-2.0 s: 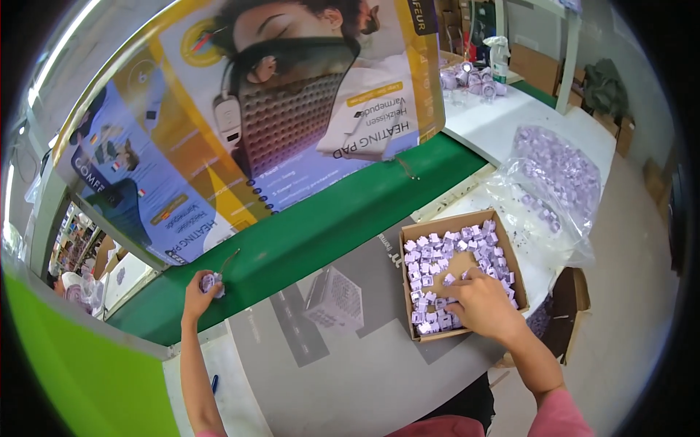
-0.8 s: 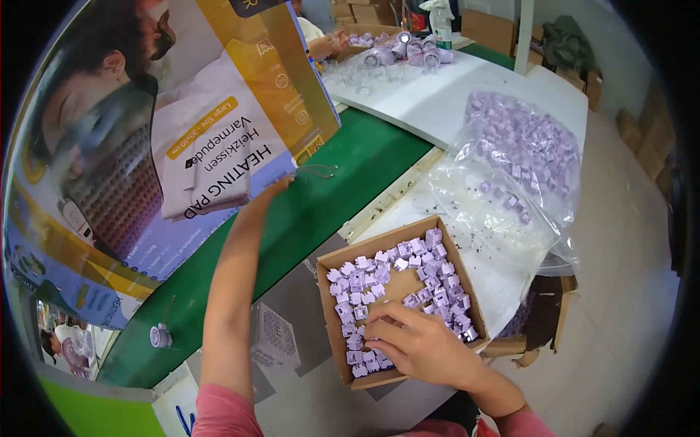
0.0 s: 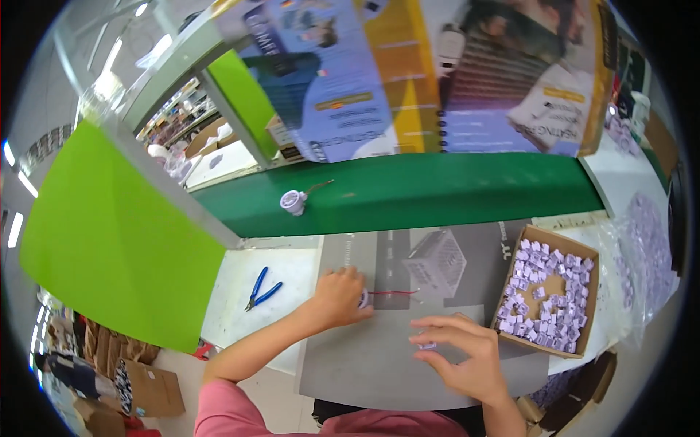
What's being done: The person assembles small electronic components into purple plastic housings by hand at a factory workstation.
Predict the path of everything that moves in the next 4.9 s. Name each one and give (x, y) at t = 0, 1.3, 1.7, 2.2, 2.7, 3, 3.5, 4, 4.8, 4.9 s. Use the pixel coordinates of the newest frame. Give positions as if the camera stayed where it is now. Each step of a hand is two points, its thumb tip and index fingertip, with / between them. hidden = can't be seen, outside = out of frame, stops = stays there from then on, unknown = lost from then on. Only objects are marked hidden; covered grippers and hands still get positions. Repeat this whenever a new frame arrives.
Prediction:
small square purple connector: (427, 344) (434, 248) (428, 247) (429, 243) (428, 245) (426, 248) (422, 247) (426, 254) stops
left hand: (364, 308)/(353, 287) (425, 254)/(425, 269) (418, 258)/(423, 266) (414, 250)/(420, 260) (417, 253)/(420, 265) (418, 256)/(419, 267) (416, 256)/(420, 266) (418, 259)/(415, 265) (409, 259)/(417, 265) (409, 259)/(416, 265)
right hand: (418, 353)/(417, 337) (434, 252)/(434, 239) (430, 249)/(429, 238) (432, 245)/(431, 232) (432, 245)/(430, 229) (431, 241)/(421, 241) (427, 240)/(419, 241) (426, 245)/(428, 253) stops

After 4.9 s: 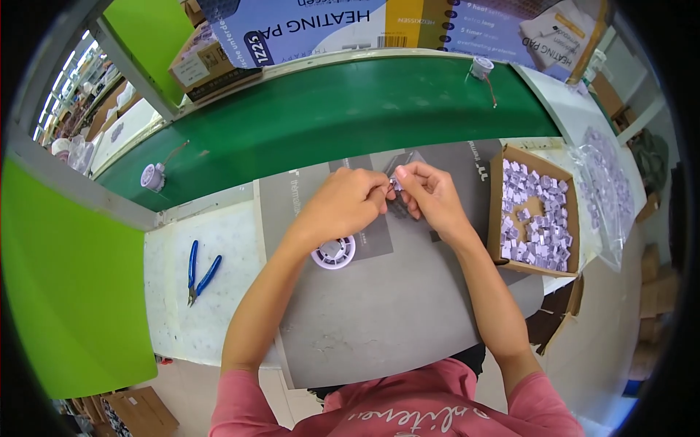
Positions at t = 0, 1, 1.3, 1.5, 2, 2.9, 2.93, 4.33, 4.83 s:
round purple housing with wires: (334, 250) (334, 250) (334, 250) (334, 250) (334, 250) (360, 187) (358, 186) (391, 178) (424, 165)
small square purple connector: (396, 184) (387, 188) (386, 197) (387, 195) (383, 213) (398, 189) (397, 189) (399, 188) (417, 174)
left hand: (381, 190)/(387, 197) (370, 203)/(365, 196) (371, 206)/(369, 194) (371, 205)/(368, 185) (338, 283)/(331, 229) (352, 215)/(370, 152) (356, 210)/(370, 144) (370, 217)/(370, 136) (382, 214)/(376, 115)
right hand: (398, 169)/(395, 185) (390, 196)/(381, 185) (390, 200)/(379, 184) (393, 203)/(383, 186) (396, 223)/(380, 205) (393, 200)/(392, 174) (396, 198)/(395, 173) (407, 196)/(406, 182) (422, 181)/(430, 160)

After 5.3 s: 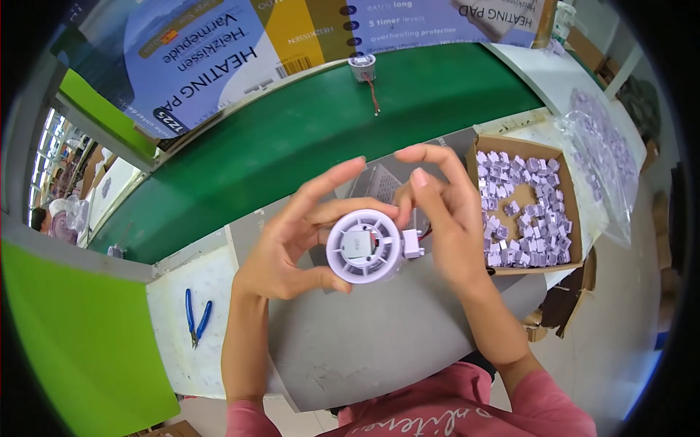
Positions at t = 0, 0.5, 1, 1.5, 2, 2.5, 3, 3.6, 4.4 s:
round purple housing with wires: (364, 247) (373, 273) (347, 247) (201, 192) (210, 213) (185, 222) stops
round purple housing with wires: (362, 68) (362, 68) (362, 68) (362, 68) (329, 98) (302, 128) (280, 153) (283, 291) (283, 291)
small square purple connector: (412, 244) (417, 268) (392, 235) (211, 179) (198, 196) (187, 213) stops
small square purple connector: hidden hidden hidden hidden hidden (522, 213) (504, 223) (350, 220) (348, 208)
left hand: (356, 312)/(348, 158) (380, 321)/(386, 208) (359, 303)/(346, 164) (203, 202)/(175, 165) (228, 195)/(206, 168) (296, 92)/(297, 75) (292, 171)/(259, 149) (319, 268)/(325, 256) (329, 224)/(332, 230)
right hand: (417, 172)/(397, 170) (402, 180)/(384, 206) (415, 179)/(394, 184) (514, 232)/(516, 211) (510, 240)/(504, 224) (528, 222)/(516, 200) (519, 243)/(498, 199) (365, 224)/(337, 193) (355, 221)/(344, 192)

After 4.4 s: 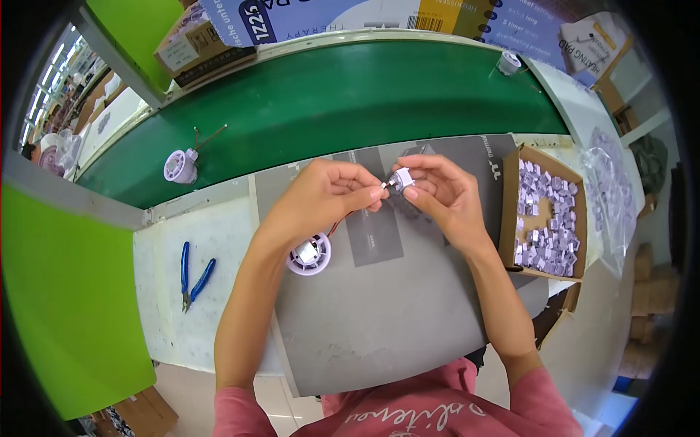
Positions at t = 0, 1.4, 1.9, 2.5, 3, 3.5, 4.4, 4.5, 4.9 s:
round purple housing with wires: (310, 253) (310, 253) (310, 253) (327, 250) (344, 247) (372, 236) (414, 226) (440, 225) (245, 127)
small square purple connector: (401, 179) (408, 219) (380, 260) (365, 274) (364, 272) (418, 231) (458, 220) (497, 217) (272, 113)
left hand: (380, 191)/(378, 198) (389, 199)/(377, 180) (369, 229)/(366, 189) (344, 275)/(335, 237) (340, 262)/(341, 212) (380, 258)/(372, 202) (398, 240)/(402, 175) (401, 233)/(406, 167) (240, 152)/(235, 121)
right hand: (405, 193)/(400, 162) (401, 208)/(391, 184) (384, 235)/(377, 216) (376, 243)/(367, 226) (372, 241)/(368, 212) (404, 216)/(403, 197) (412, 210)/(415, 191) (421, 206)/(424, 173) (525, 246)/(530, 224)

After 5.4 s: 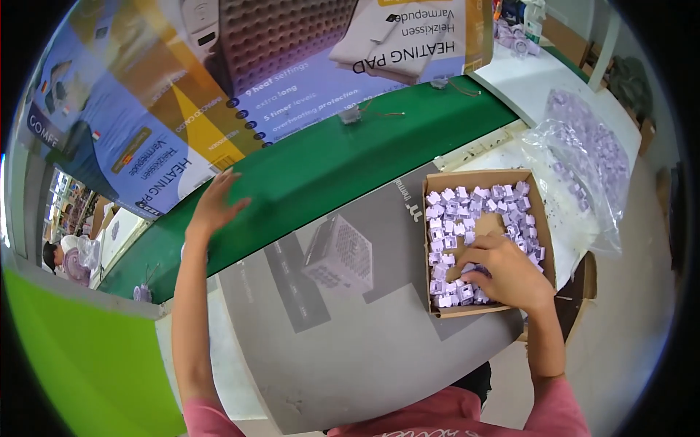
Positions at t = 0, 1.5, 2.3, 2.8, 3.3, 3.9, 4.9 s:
round purple housing with wires: (350, 114) (247, 352) (267, 328) stops
small square purple connector: hidden (307, 264) (302, 251) (294, 255) (302, 253) (289, 263) (296, 282)
left hand: (246, 204)/(237, 173) (282, 329)/(281, 314) (286, 266)/(296, 266) (287, 271)/(298, 273) (290, 261)/(294, 256) (281, 269)/(292, 277) (296, 293)/(290, 261)
right hand: (470, 278)/(464, 267) (307, 278)/(301, 244) (306, 256)/(298, 234) (300, 263)/(292, 238) (303, 263)/(302, 245) (295, 270)/(286, 251) (308, 288)/(292, 276)

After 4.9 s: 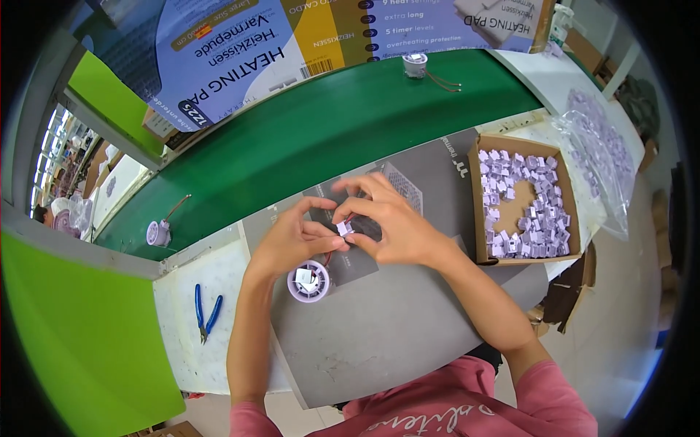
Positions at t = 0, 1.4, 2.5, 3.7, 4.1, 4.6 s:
round purple housing with wires: (308, 281) (328, 248) (326, 238) (213, 185) (221, 176) (214, 183)
small square purple connector: (345, 228) (352, 231) (348, 222) (225, 175) (230, 168) (224, 173)
left hand: (341, 241)/(330, 209) (338, 281)/(328, 223) (347, 268)/(328, 212) (223, 199)/(213, 174) (228, 184)/(216, 163) (316, 106)/(330, 75)
right hand: (356, 236)/(343, 220) (359, 245)/(352, 223) (359, 232)/(353, 220) (474, 217)/(476, 195) (496, 235)/(500, 219) (492, 234)/(501, 219)

